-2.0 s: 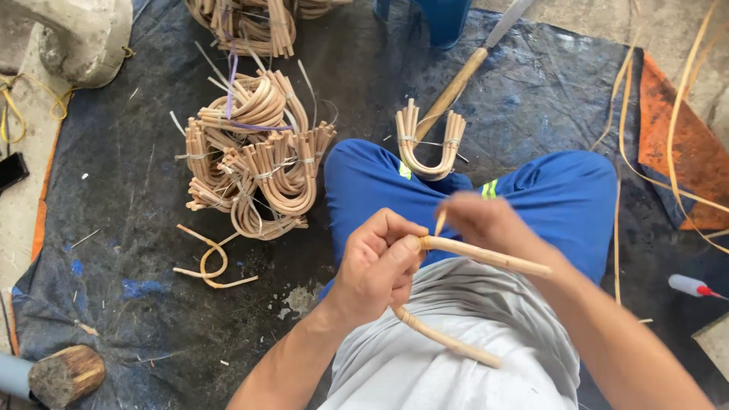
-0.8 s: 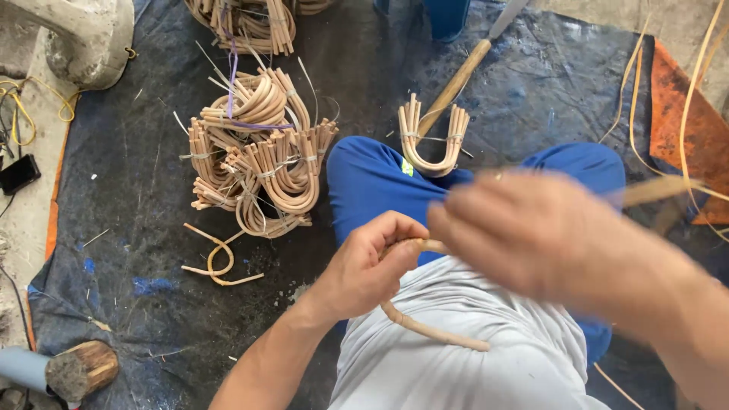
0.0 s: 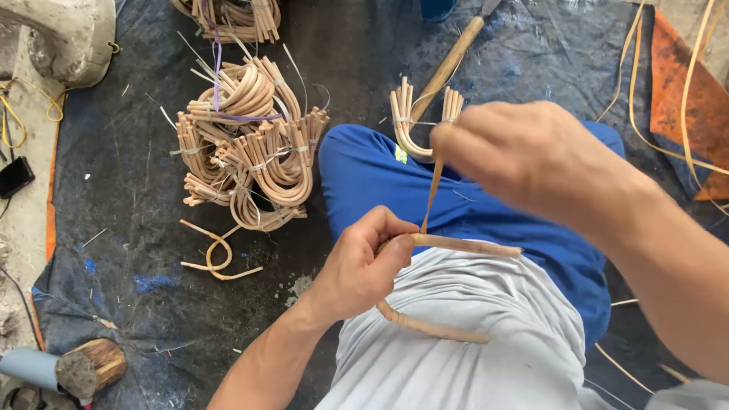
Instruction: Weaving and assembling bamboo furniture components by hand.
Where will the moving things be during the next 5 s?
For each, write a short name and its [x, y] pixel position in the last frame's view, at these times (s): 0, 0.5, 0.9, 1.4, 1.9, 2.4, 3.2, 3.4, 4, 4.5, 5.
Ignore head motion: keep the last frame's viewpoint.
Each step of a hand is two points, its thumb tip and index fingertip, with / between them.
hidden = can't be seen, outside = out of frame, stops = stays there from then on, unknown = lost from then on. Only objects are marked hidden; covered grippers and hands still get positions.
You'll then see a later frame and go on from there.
U-shaped rattan cane piece: [385, 264] [385, 258] [383, 264] [384, 264] [370, 276] [369, 273] [384, 256] [373, 256] [377, 280] [390, 239] [395, 245]
thin flat rattan binding strip: [436, 177] [578, 316] [440, 166] [553, 289] [563, 305] [414, 276] [424, 250] [420, 256] [431, 221] [422, 242] [604, 324]
left hand: [410, 241]/[415, 238] [404, 235]/[420, 228] [409, 242]/[413, 240] [411, 235]/[424, 230] [396, 257]/[399, 247] [387, 253]/[387, 240] [398, 240]/[405, 230] [382, 229]/[391, 222] [395, 245]/[402, 246] [400, 237]/[399, 215] [416, 249]/[412, 233]
right hand: [463, 171]/[451, 151] [440, 322]/[432, 296] [468, 164]/[442, 142] [431, 333]/[422, 300] [427, 316]/[429, 313] [428, 304]/[429, 300] [443, 274]/[441, 264] [444, 291]/[435, 279] [434, 216]/[428, 220] [461, 269]/[427, 244] [455, 274]/[427, 248]

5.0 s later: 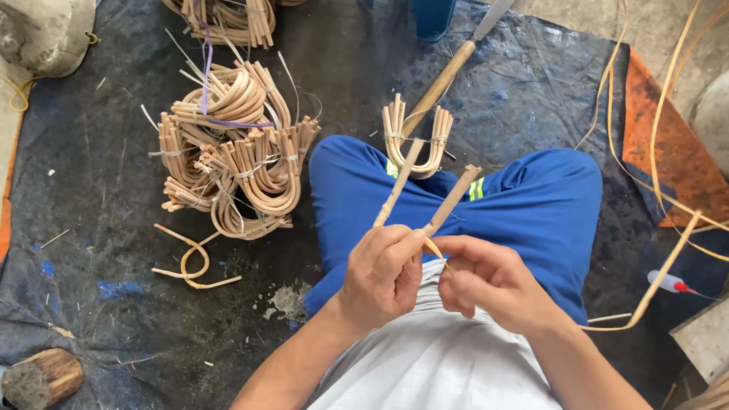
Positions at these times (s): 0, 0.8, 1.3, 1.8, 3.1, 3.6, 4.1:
U-shaped rattan cane piece: [399, 245] [334, 211] [223, 218] [303, 199] hidden hidden [237, 228]
thin flat rattan binding strip: [604, 328] [445, 233] [428, 230] [536, 104] hidden hidden [377, 157]
large scissors: hidden hidden hidden hidden [592, 328] [604, 283] [581, 298]
left hand: [418, 249]/[418, 233] [333, 213]/[330, 194] [184, 206]/[185, 200] [286, 185]/[280, 175] unknown
right hand: [456, 277]/[428, 249] [484, 256]/[483, 253] unknown

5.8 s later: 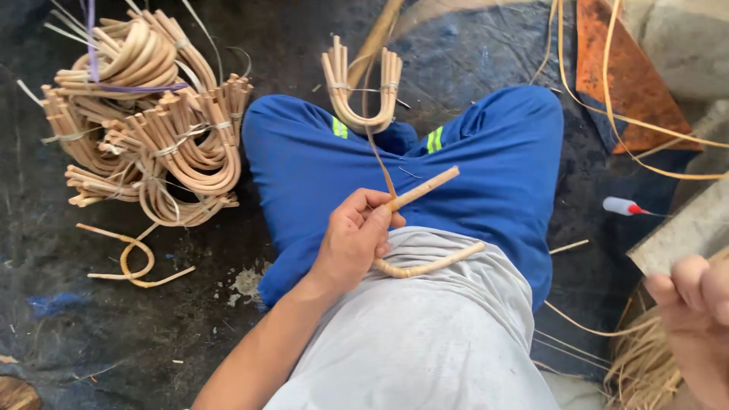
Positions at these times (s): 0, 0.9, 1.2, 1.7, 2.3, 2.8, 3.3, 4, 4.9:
U-shaped rattan cane piece: [385, 233] [401, 238] [398, 242] [398, 243] [399, 244] [402, 249] [406, 254] [399, 254] [393, 249]
thin flat rattan binding strip: [368, 120] [441, 30] [440, 43] [474, 52] [520, 73] [526, 88] [491, 95] [614, 118] [583, 127]
left hand: [387, 208]/[395, 202] [408, 221]/[416, 210] [408, 226]/[416, 216] [402, 228]/[416, 216] [401, 230]/[409, 218] [407, 234]/[416, 225] [407, 244]/[417, 233] [403, 238]/[411, 231] [393, 235]/[401, 226]
right hand: outside [476, 144]/[480, 153] [475, 144]/[480, 157] [477, 142]/[483, 154] [467, 152]/[473, 162] [454, 172]/[460, 179] [433, 199]/[439, 202] [423, 223]/[427, 212] [589, 235]/[579, 240]

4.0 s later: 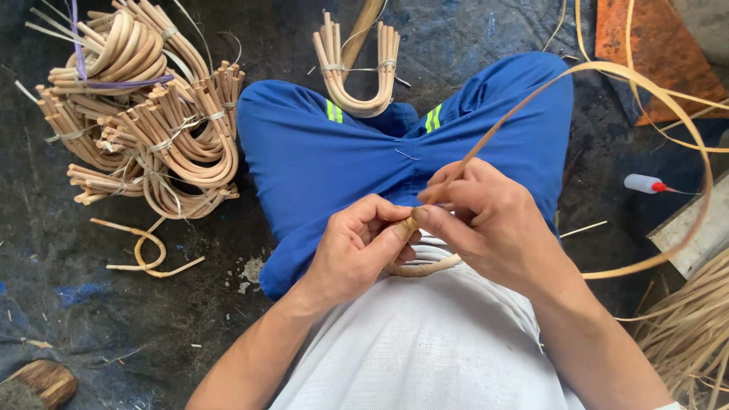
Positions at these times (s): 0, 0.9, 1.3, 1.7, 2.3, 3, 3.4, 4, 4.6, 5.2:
U-shaped rattan cane piece: [401, 245] [396, 238] [398, 242] [406, 248] [425, 237] [426, 227] [424, 222] [415, 226] stops
thin flat rattan binding strip: [649, 85] [610, 96] [571, 80] [520, 84] [518, 59] [575, 59] [532, 71] [414, 239] [411, 244] [405, 254]
left hand: [404, 228]/[414, 219] [395, 223]/[404, 214] [393, 230]/[403, 217] [395, 247]/[405, 232] [422, 223]/[436, 213] [430, 212]/[438, 204] [426, 212]/[434, 204] [417, 209]/[427, 199] [420, 214]/[429, 204] [414, 218]/[424, 206]
right hand: [424, 213]/[429, 200] [612, 220]/[601, 225] [597, 105]/[579, 109] [501, 111]/[496, 102] [450, 120]/[449, 110] [481, 268]/[483, 257] [419, 256]/[419, 250] [423, 389]/[422, 382] [388, 358]/[398, 349] [380, 355]/[392, 341]

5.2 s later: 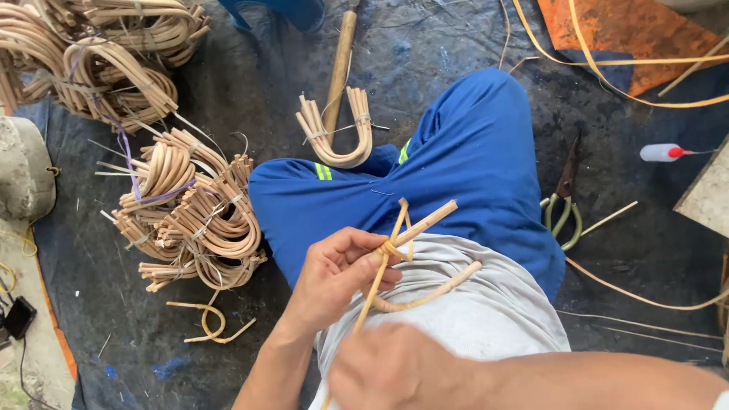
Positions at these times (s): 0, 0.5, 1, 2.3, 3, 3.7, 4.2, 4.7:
U-shaped rattan cane piece: [384, 264] [381, 264] [383, 267] [388, 267] [396, 275] [397, 271] [386, 267] [388, 268]
thin flat rattan binding strip: [374, 290] [375, 298] [372, 315] [383, 313] [385, 310] [385, 308] [375, 313] [369, 318]
left hand: [376, 256]/[387, 243] [376, 253]/[386, 242] [385, 255]/[395, 243] [384, 262]/[397, 248] [390, 272]/[403, 255] [389, 266]/[401, 249] [382, 254]/[393, 243] [384, 251]/[395, 243]
right hand: [362, 389]/[371, 375] [374, 355]/[360, 329] [420, 247]/[407, 220] [459, 195]/[465, 187] [478, 193]/[458, 197] [464, 204]/[456, 203] [447, 235]/[445, 231] [401, 247]/[402, 237]

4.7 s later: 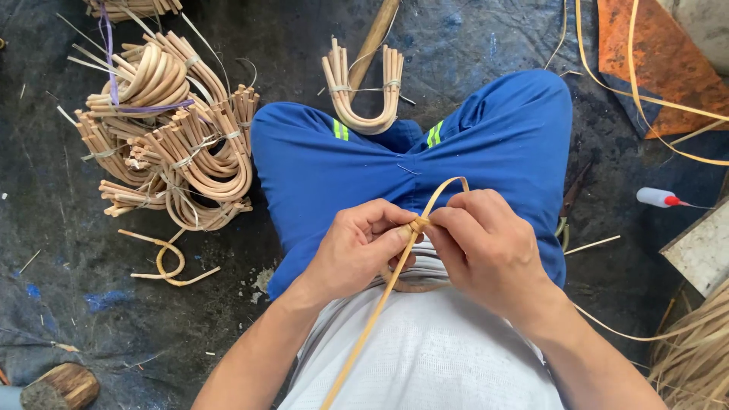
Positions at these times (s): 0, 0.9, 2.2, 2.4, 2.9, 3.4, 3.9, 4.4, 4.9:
U-shaped rattan cane piece: [408, 248] [409, 249] [414, 247] [402, 283] [412, 263] [420, 283] [415, 282] [400, 248] [385, 235]
thin flat rattan binding strip: [385, 296] [379, 302] [383, 304] [347, 335] [384, 320] [399, 341] [394, 340] [380, 312] [344, 308]
left hand: [407, 231]/[419, 224] [401, 244]/[419, 226] [426, 245]/[414, 230] [428, 285]/[417, 257] [415, 274]/[412, 251] [416, 303]/[425, 272] [420, 299]/[419, 276] [388, 248]/[399, 237] [369, 219]/[388, 213]
right hand: [432, 229]/[438, 219] [444, 237]/[452, 243] [417, 237]/[442, 244] [448, 314]/[459, 308] [437, 268]/[443, 274] [451, 270]/[450, 279] [443, 287]/[445, 299] [420, 255]/[416, 255] [400, 220]/[397, 225]

